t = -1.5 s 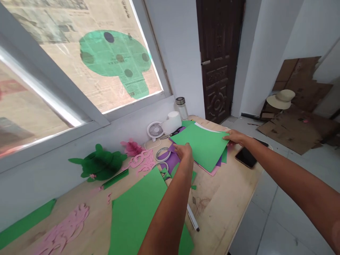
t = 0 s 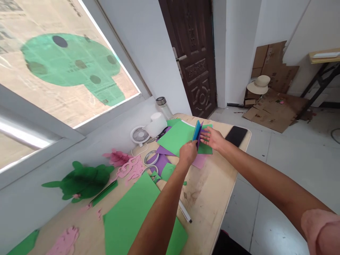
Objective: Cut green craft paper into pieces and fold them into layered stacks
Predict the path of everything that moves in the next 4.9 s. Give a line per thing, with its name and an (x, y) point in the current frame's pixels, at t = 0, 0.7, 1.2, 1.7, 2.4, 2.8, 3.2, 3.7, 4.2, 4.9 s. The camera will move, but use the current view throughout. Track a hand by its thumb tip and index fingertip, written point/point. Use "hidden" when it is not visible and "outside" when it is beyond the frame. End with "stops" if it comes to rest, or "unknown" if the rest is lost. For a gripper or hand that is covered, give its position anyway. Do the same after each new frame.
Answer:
left hand: (195, 145)/(198, 143) (195, 146)/(196, 141) (195, 147)/(197, 142) (196, 147)/(198, 146) (200, 148)/(197, 148) (200, 150)/(196, 148) (199, 150)/(196, 147) (200, 151)/(199, 148) (195, 152)/(196, 152) (188, 160)/(194, 154)
right hand: (207, 128)/(203, 129) (209, 156)/(209, 153) (212, 149)/(214, 154) (203, 141)/(204, 147) (208, 142)/(205, 138) (211, 139)/(211, 138) (211, 137)/(209, 138) (205, 140)/(203, 141) stops

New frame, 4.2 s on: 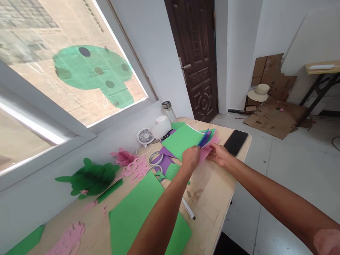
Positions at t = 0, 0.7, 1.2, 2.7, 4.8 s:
bunch of pink and green paper sheets: (207, 147) (204, 151) hidden (203, 150) (222, 86)
left hand: (198, 153)/(199, 153) (191, 160)/(197, 155) (190, 153)/(193, 148) (183, 155)/(186, 151) (204, 156)/(202, 154)

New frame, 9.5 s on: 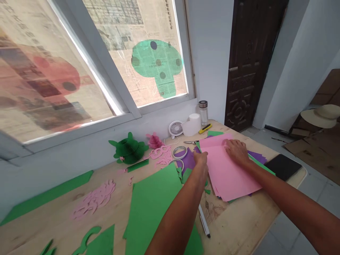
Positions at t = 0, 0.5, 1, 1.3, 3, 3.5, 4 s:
stack of colored craft paper: (232, 168) (234, 165) (234, 163) (233, 162) (228, 162) stops
bunch of pink and green paper sheets: (229, 166) (235, 165) (237, 162) (243, 165) (239, 163) stops
right hand: (228, 147)/(226, 141) (225, 149)/(224, 146) (220, 153)/(218, 153) (216, 150)/(219, 153) (212, 155)/(213, 152) (213, 152)/(213, 150) (213, 152)/(213, 151)

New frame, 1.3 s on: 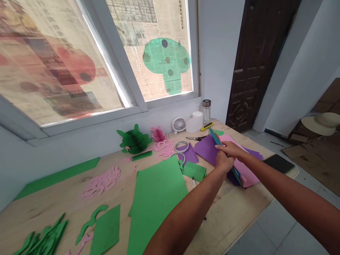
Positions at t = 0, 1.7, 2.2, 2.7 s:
left hand: (235, 158)/(229, 148) (206, 146)/(205, 148) (209, 147)/(211, 148) (206, 147)/(206, 148)

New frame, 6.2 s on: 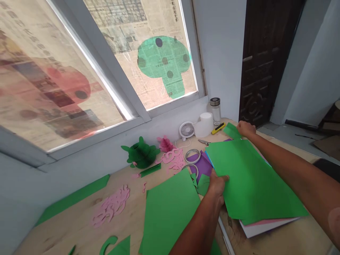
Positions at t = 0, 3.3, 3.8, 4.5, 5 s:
stack of colored craft paper: (252, 181) (251, 142) (260, 152) (278, 171) (284, 187)
small green paper piece: (232, 131) (157, 188) stops
left hand: (230, 177)/(222, 165) (199, 192)/(197, 178) (203, 183)/(196, 164) (215, 156)/(211, 142) (224, 161)/(220, 147)
right hand: (234, 125)/(235, 124) (240, 113)/(247, 115) unknown

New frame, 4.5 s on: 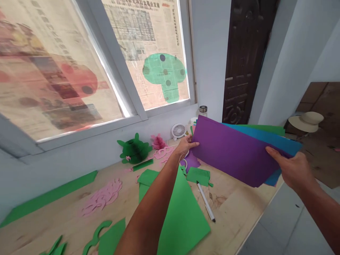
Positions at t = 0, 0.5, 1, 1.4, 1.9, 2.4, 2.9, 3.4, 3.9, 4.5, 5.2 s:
stack of colored craft paper: (239, 151) (243, 162) (240, 165) (242, 170) (241, 160) (232, 187) (232, 193) (234, 198) (234, 199) (214, 158) (219, 175)
left hand: (201, 145)/(199, 137) (207, 149)/(205, 141) (208, 152)/(205, 142) (209, 154)/(207, 148) (210, 138)/(207, 135) (201, 145)/(206, 148) (199, 155)/(199, 156) (204, 168)/(201, 162) (203, 156)/(200, 153) (188, 163)/(184, 154) (184, 165)/(183, 164)
right hand: (264, 148)/(266, 150) (268, 162)/(273, 163) unknown

